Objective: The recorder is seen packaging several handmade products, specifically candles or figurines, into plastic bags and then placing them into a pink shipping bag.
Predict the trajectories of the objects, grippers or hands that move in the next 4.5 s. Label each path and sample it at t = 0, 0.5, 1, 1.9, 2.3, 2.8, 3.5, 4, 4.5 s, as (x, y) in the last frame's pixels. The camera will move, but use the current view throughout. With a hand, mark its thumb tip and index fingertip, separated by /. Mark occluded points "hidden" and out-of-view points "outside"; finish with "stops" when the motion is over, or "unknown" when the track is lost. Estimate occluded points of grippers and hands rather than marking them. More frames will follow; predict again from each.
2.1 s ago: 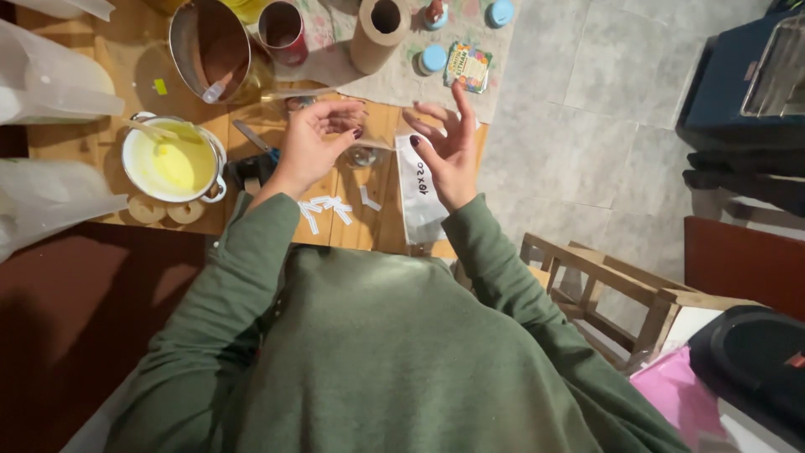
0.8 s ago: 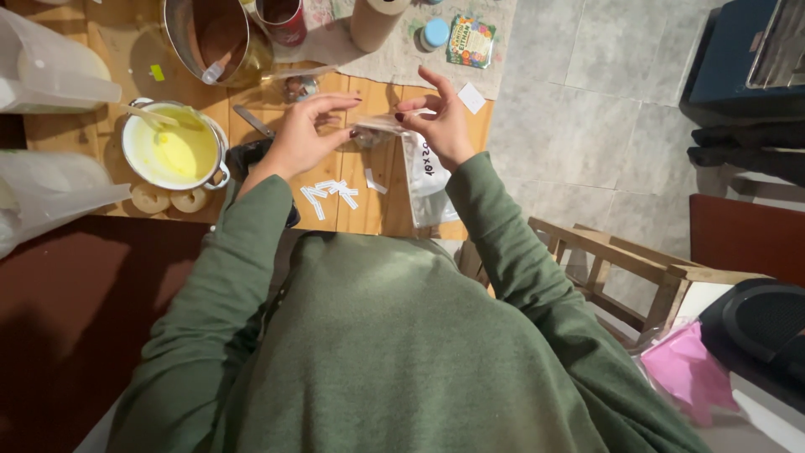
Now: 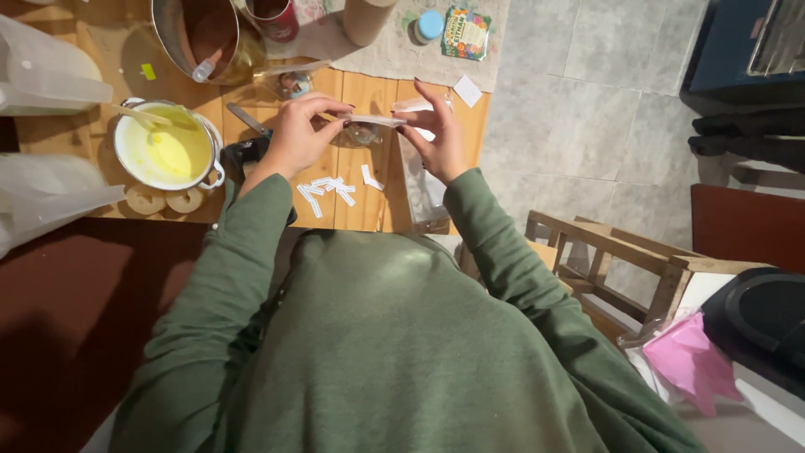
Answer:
clear gift bag with figurine and printed card: (367, 127) (367, 124) (365, 123) (364, 128) (364, 124) (358, 120) (356, 126) (354, 137) (375, 150)
left hand: (344, 119)/(348, 108) (350, 123)/(355, 103) (351, 125)/(357, 101) (340, 120)/(349, 114) (340, 112)/(345, 103) (330, 106)/(336, 100) (332, 106)/(343, 95) (343, 113)/(341, 109) (375, 124)/(369, 126)
right hand: (401, 129)/(417, 81) (407, 123)/(420, 73) (397, 116)/(403, 79) (395, 130)/(404, 86) (393, 118)/(399, 79) (413, 119)/(422, 67) (381, 129)/(387, 88) (380, 142)/(389, 102) (375, 145)/(402, 108)

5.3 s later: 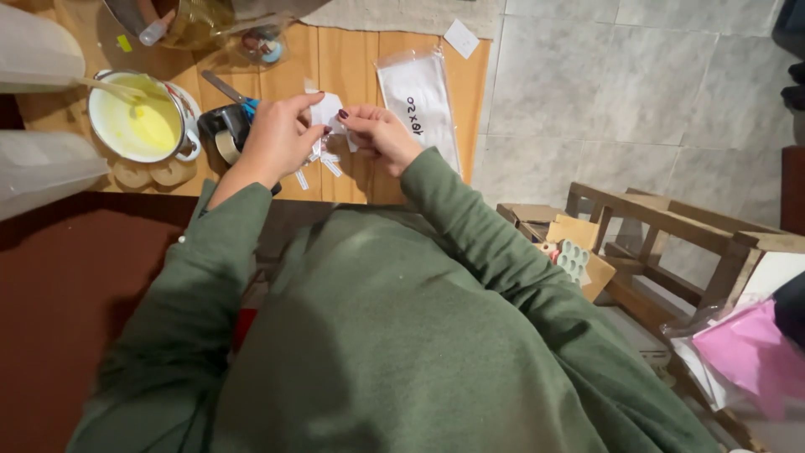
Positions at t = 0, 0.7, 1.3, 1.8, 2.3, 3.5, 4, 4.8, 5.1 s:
clear gift bag with figurine and printed card: (327, 116) (321, 123) (175, 65) (180, 40) (107, 13) (177, 32) (137, 31) (142, 30) (155, 17)
left hand: (323, 128)/(322, 99) (267, 123)/(322, 107) (106, 93)/(165, 40) (143, 61)/outside (58, 42)/outside (65, 81)/outside (63, 88)/outside (87, 81)/outside (105, 80)/outside
right hand: (345, 117)/(344, 121) (353, 92)/outside outside unknown

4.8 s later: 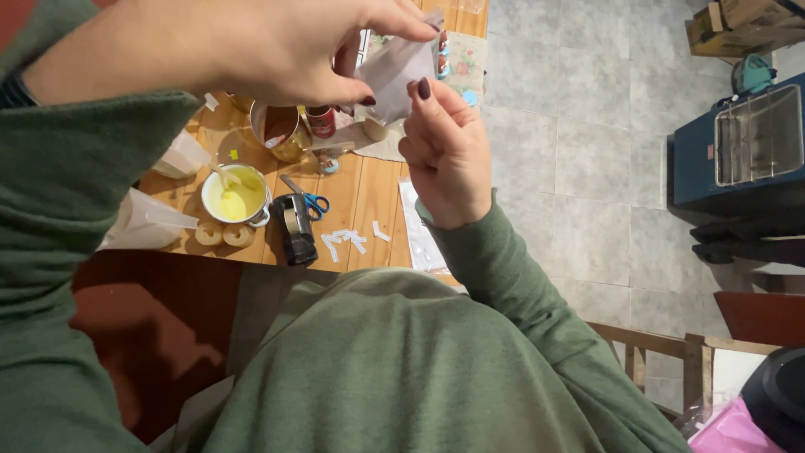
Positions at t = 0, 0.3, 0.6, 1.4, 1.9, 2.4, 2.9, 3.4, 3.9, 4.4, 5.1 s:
clear gift bag with figurine and printed card: (398, 76) (401, 73) (404, 71) (412, 83) (411, 82) (383, 144) (379, 196) (388, 195) (391, 211) (389, 202) (387, 199)
left hand: (367, 91)/(427, 34) (372, 93)/(431, 42) (380, 90)/(437, 43) (371, 116)/(445, 57) (371, 110)/(441, 69) (371, 158)/(395, 118) (374, 205)/(378, 180) (397, 207)/(384, 170) (365, 222)/(368, 195) (384, 217)/(371, 185) (365, 207)/(365, 182)
right hand: (427, 92)/(416, 96) (421, 85)/(408, 85) (415, 85)/(405, 81) (400, 96)/(446, 115) (406, 97)/(450, 121) (488, 116)/(498, 142) (447, 195)/(462, 208) (430, 217)/(436, 224) (409, 241)/(411, 213) (408, 226)/(405, 208) (424, 209)/(427, 192)

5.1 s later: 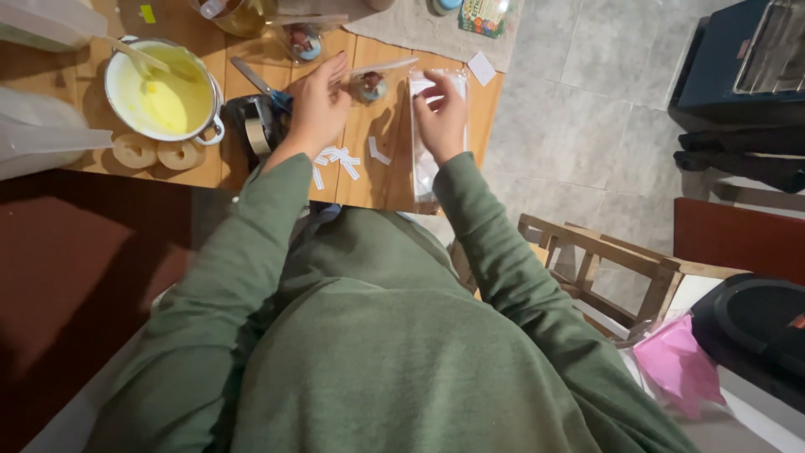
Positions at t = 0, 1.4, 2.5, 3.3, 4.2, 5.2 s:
left hand: (342, 89)/(342, 51) (351, 80)/(358, 54) (355, 83)/(353, 76) (355, 83)/(354, 72) (357, 84)/(355, 74) (375, 107)/(360, 61)
right hand: (420, 97)/(426, 72) (424, 70)/(418, 31) (399, 82)/(401, 78) (392, 110)/(400, 91) (393, 105)/(400, 94) (402, 89)/(404, 78)

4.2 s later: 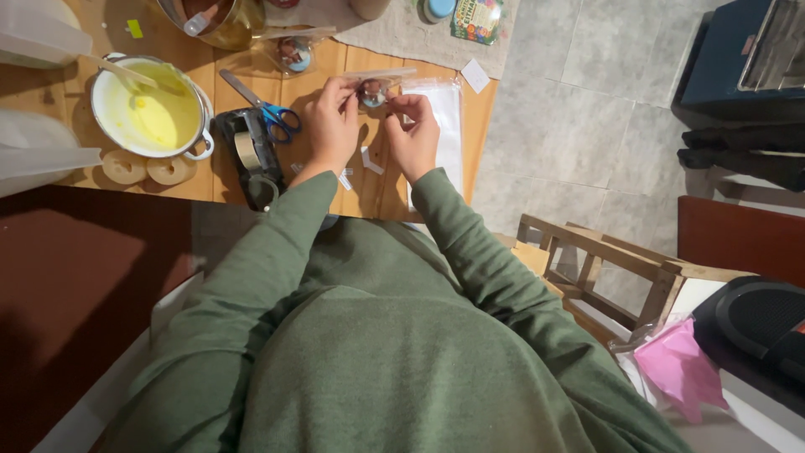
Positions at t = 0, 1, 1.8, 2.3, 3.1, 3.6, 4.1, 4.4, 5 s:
clear gift bag with figurine and printed card: (374, 89) (377, 92) (432, 27) (444, 48) (445, 85) (430, 95) (387, 103) (374, 108) (379, 101)
left hand: (354, 94)/(352, 83) (373, 115)/(357, 71) (413, 99)/(422, 32) (423, 140)/(435, 54) (415, 156)/(426, 84) (393, 158)/(393, 66) (339, 192)/(337, 156) (343, 188)/(343, 166) (348, 122)/(354, 114)
right hand: (391, 113)/(398, 102) (400, 97)/(401, 86) (493, 55)/(486, 61) (547, 8)/outside (555, 17)/outside (478, 61)/(469, 55) (405, 92)/(402, 91) (393, 99)/(385, 97) (415, 117)/(415, 112)

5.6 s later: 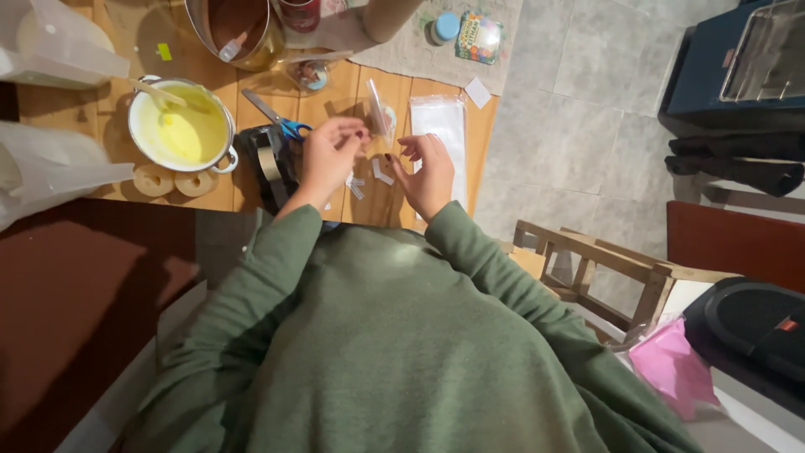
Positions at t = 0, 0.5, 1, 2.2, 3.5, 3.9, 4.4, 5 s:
clear gift bag with figurine and printed card: (381, 115) (383, 112) (382, 110) (378, 85) hidden hidden hidden hidden
pack of clear bags marked 10x20: (443, 141) (443, 141) (443, 141) (439, 155) (700, 313) (550, 282) (577, 276) hidden
pink plastic shipping bag: (674, 366) (674, 366) (674, 366) (674, 366) (674, 366) (803, 372) outside (789, 353)
left hand: (357, 134)/(361, 123) (370, 97)/(366, 78) (383, 119)/(374, 114) (363, 160)/(366, 155) (629, 283)/(642, 240) (515, 263)/(525, 254) (535, 260)/(545, 252) (628, 265)/(630, 268)
right hand: (391, 157)/(401, 144) (398, 149)/(403, 139) (386, 158)/(389, 146) (450, 178)/(465, 180) (732, 344)/(751, 344) (771, 366)/(755, 363) outside outside

